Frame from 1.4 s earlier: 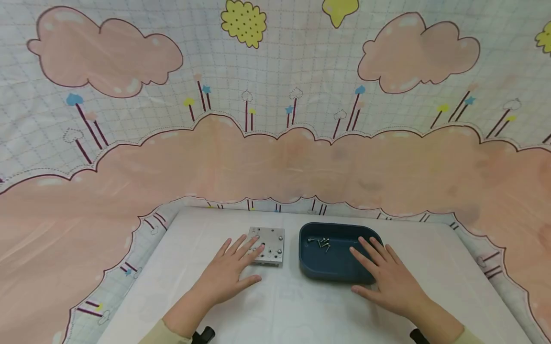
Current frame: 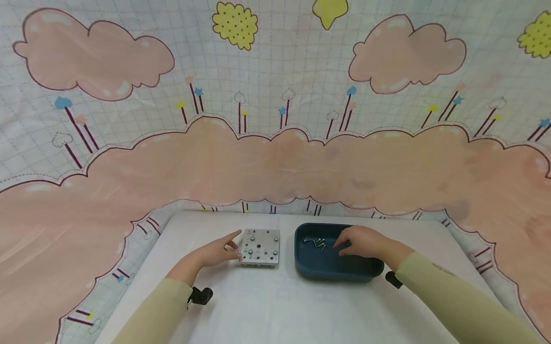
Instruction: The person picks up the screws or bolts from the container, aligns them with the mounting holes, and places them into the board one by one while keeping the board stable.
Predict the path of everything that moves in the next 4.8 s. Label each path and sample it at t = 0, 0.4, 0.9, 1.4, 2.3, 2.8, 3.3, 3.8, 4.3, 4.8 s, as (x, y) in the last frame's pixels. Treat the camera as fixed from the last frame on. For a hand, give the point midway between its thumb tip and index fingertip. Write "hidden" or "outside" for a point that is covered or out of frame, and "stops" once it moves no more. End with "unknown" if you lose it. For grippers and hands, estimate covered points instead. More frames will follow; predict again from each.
small silver screw: (321, 240) (321, 240) (321, 240) (319, 241) (322, 240) (321, 238) (313, 230) (289, 225) (264, 227) (253, 229)
right hand: (331, 252) (326, 250) (321, 248) (321, 250) (319, 245) (317, 239) (307, 228) (282, 223) (257, 224) (248, 226)

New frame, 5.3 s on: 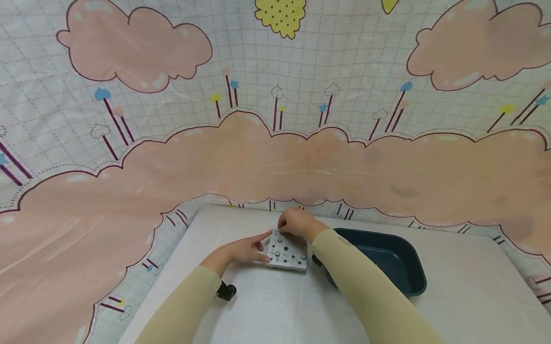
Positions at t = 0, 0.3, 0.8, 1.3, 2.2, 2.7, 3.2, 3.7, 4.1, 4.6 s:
small silver screw: (353, 253) (353, 253) (353, 253) (353, 253) (353, 253) (352, 253) (352, 253) (352, 254) (351, 253) (348, 239)
right hand: (274, 230) (273, 233) (280, 225) (314, 228) (350, 253) (349, 254) (348, 256) (347, 257) (345, 250) (342, 236)

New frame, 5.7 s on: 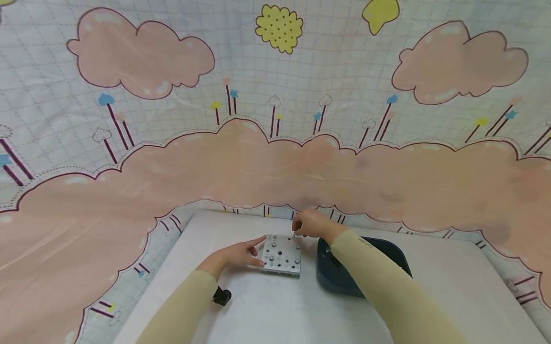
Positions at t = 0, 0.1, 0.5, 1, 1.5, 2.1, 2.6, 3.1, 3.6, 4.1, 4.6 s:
right hand: (288, 233) (287, 233) (285, 235) (284, 237) (284, 239) (285, 231) (317, 239) (341, 250) (342, 254) stops

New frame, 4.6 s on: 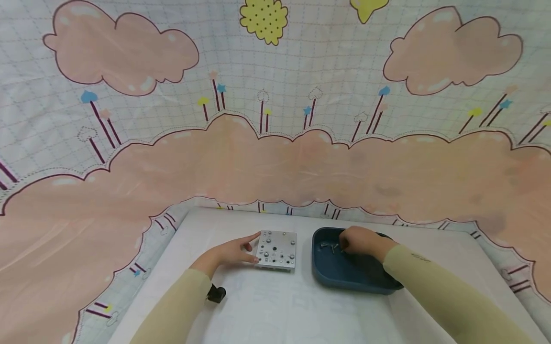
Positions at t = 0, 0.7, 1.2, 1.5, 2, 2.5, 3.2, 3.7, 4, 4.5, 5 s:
small silver screw: (338, 245) (334, 241) (308, 231) (288, 229) (267, 233) stops
right hand: (337, 250) (326, 240) (301, 231) (283, 228) (263, 231) (258, 233) (256, 235) (259, 230) (275, 224) (322, 235) (332, 245)

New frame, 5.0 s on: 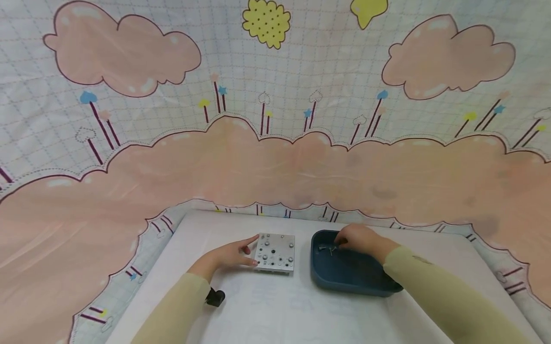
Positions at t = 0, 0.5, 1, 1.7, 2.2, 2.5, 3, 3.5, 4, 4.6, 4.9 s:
small silver screw: (331, 252) (331, 252) (334, 251) (337, 251) (329, 246) (313, 240) (277, 239) (259, 247) stops
right hand: (331, 247) (330, 251) (333, 256) (333, 251) (322, 245) (307, 240) (273, 240) (256, 247) (254, 251) (259, 242) (283, 237)

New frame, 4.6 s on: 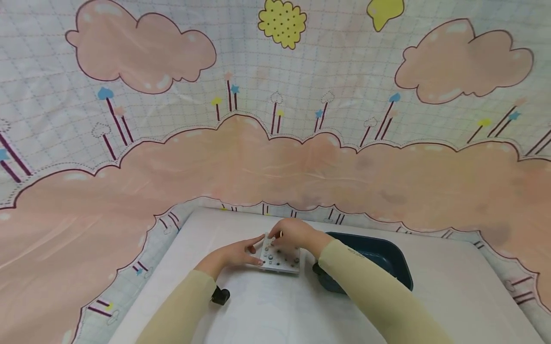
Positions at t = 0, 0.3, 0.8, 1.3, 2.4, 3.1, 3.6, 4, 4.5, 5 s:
small silver screw: (336, 253) (336, 253) (336, 253) (336, 253) (340, 257) (335, 247) (311, 244) (289, 253) (285, 259) (285, 260)
right hand: (266, 241) (289, 237) (333, 247) (333, 253) (336, 257) (329, 244) (305, 244) (283, 253) (280, 258) (279, 261)

